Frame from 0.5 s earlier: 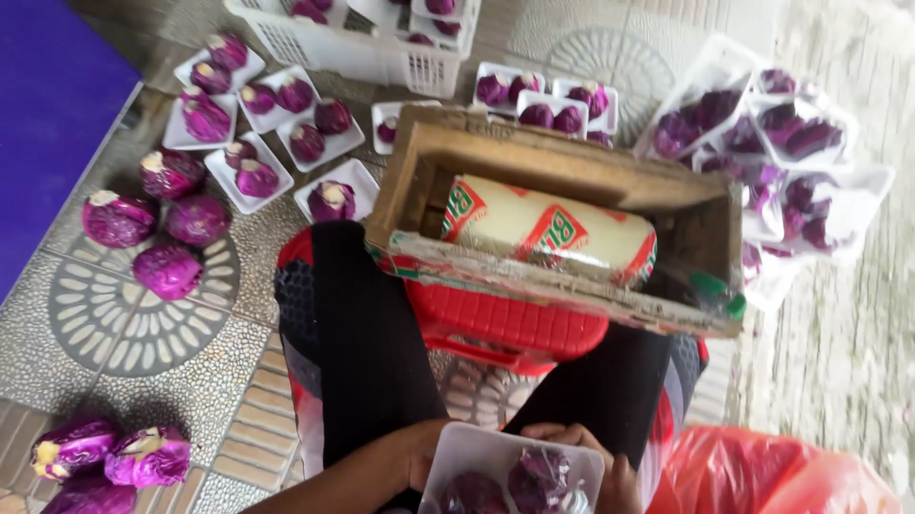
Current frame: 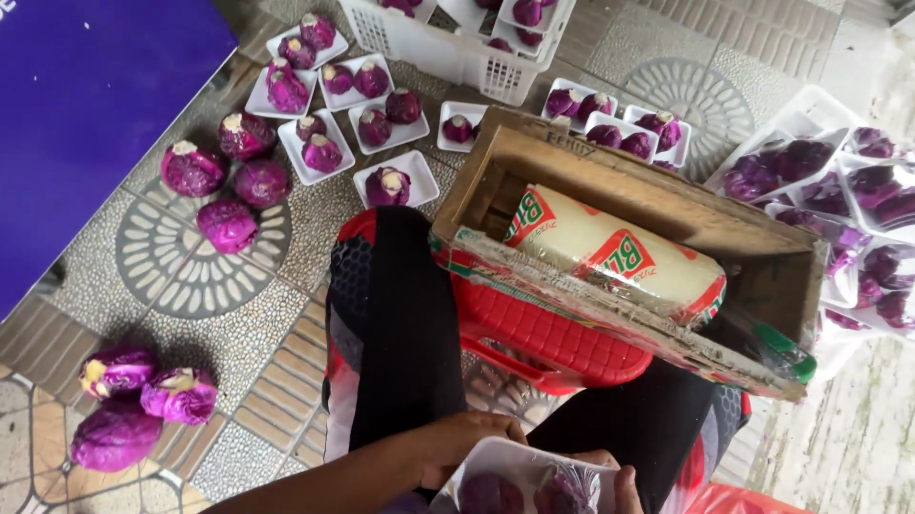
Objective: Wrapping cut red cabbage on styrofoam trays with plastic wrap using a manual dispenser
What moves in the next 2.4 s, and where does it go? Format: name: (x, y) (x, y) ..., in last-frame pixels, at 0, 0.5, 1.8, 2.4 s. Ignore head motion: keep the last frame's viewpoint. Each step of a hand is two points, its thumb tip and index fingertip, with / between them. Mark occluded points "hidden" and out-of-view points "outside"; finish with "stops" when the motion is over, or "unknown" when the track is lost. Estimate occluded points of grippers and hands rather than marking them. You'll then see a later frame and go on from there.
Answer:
plastic-wrapped white foam tray with two red cabbages: (529, 485) (525, 494) (582, 436) (609, 454)
left hand: (515, 444)/(521, 445) (479, 428)/(453, 470) (534, 357)/(567, 372) (555, 377)/(587, 398)
right hand: (626, 462)/(557, 468) (626, 463)/(565, 462) (669, 465)/(605, 450) (695, 462)/(652, 449)

